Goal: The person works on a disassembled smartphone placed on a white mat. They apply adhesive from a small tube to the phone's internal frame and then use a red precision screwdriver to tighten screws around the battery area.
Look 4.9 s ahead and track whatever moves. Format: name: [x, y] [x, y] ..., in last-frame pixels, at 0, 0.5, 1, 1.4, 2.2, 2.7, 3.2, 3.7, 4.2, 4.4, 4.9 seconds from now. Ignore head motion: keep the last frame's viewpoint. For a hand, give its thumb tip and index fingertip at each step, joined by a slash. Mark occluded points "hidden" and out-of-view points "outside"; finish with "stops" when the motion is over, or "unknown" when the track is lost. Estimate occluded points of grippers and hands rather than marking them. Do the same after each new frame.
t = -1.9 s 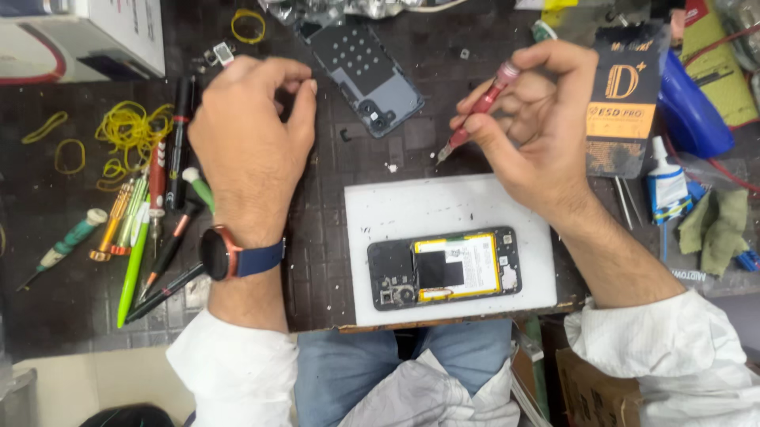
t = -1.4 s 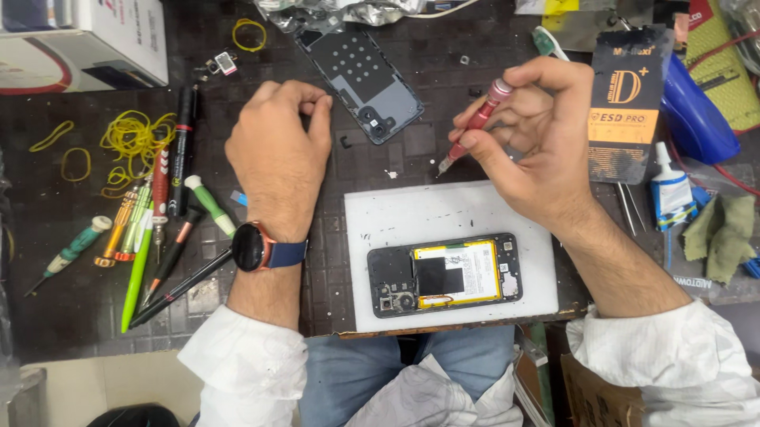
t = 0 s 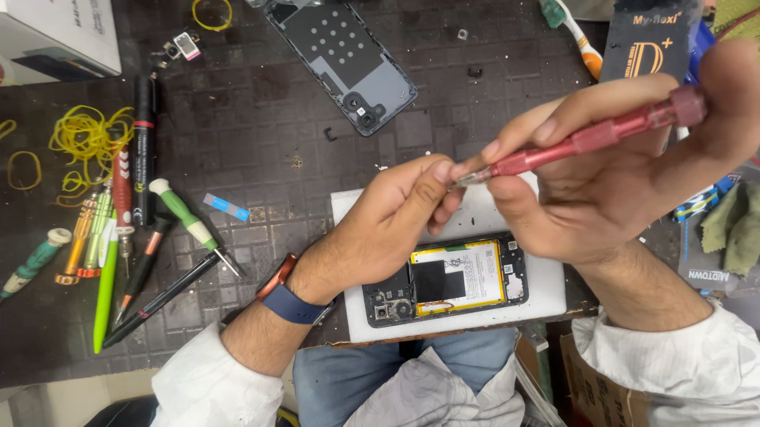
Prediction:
red precision screwdriver: [576, 142] [559, 147] [565, 174] [506, 227] [408, 316] [427, 323] [418, 314] [429, 312] [425, 328] stops
left hand: [440, 166]/[452, 210] [439, 164]/[454, 202] [427, 156]/[467, 195] [402, 137]/[463, 172] [400, 140]/[464, 173] [405, 141]/[465, 175] [411, 139]/[464, 171] [417, 141]/[463, 171] [432, 147]/[464, 173] stops
right hand: [506, 162]/[737, 78] [485, 171]/[576, 98] [477, 195]/[556, 118] [407, 306]/[397, 280] [413, 343]/[394, 336] [408, 346]/[424, 341] [414, 336]/[417, 334] [407, 337]/[427, 329] [416, 351]/[427, 342] [416, 340]/[430, 339] [413, 351]/[433, 343]

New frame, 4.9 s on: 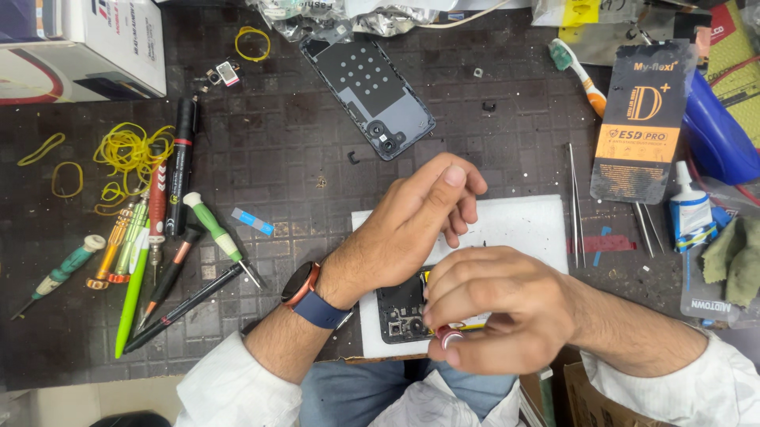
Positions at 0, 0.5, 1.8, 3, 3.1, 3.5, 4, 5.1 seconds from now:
red precision screwdriver: [445, 333] [441, 324] [438, 347] [429, 331] [433, 326] [418, 334] [429, 330] [426, 333]
right hand: [430, 354]/[450, 345] [432, 360]/[456, 343] [428, 344]/[462, 353] [430, 349]/[422, 317] [424, 345]/[422, 314] [428, 351]/[412, 348] [427, 346]/[424, 326] [426, 341]/[431, 337]

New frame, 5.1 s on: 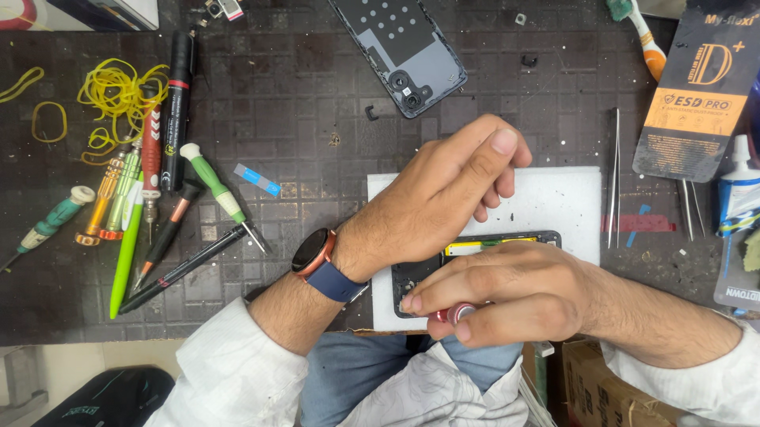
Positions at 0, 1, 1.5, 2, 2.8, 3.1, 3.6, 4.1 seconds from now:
red precision screwdriver: [452, 313] [413, 347] [385, 345] [407, 332] [416, 358] [424, 347] [416, 356] [413, 355]
left hand: [501, 136]/[523, 169] [499, 135]/[520, 167] [506, 145]/[519, 161] [504, 148]/[516, 159] [511, 157]/[516, 164] [515, 155]/[521, 162] [522, 154]/[523, 166] [524, 157]/[526, 168]
right hand: [451, 322]/[459, 318] [406, 359]/[403, 385] [380, 379]/[372, 375] [416, 359]/[412, 356] [406, 339]/[421, 379] [402, 338]/[416, 371] [405, 360]/[417, 384] [408, 367]/[427, 379]

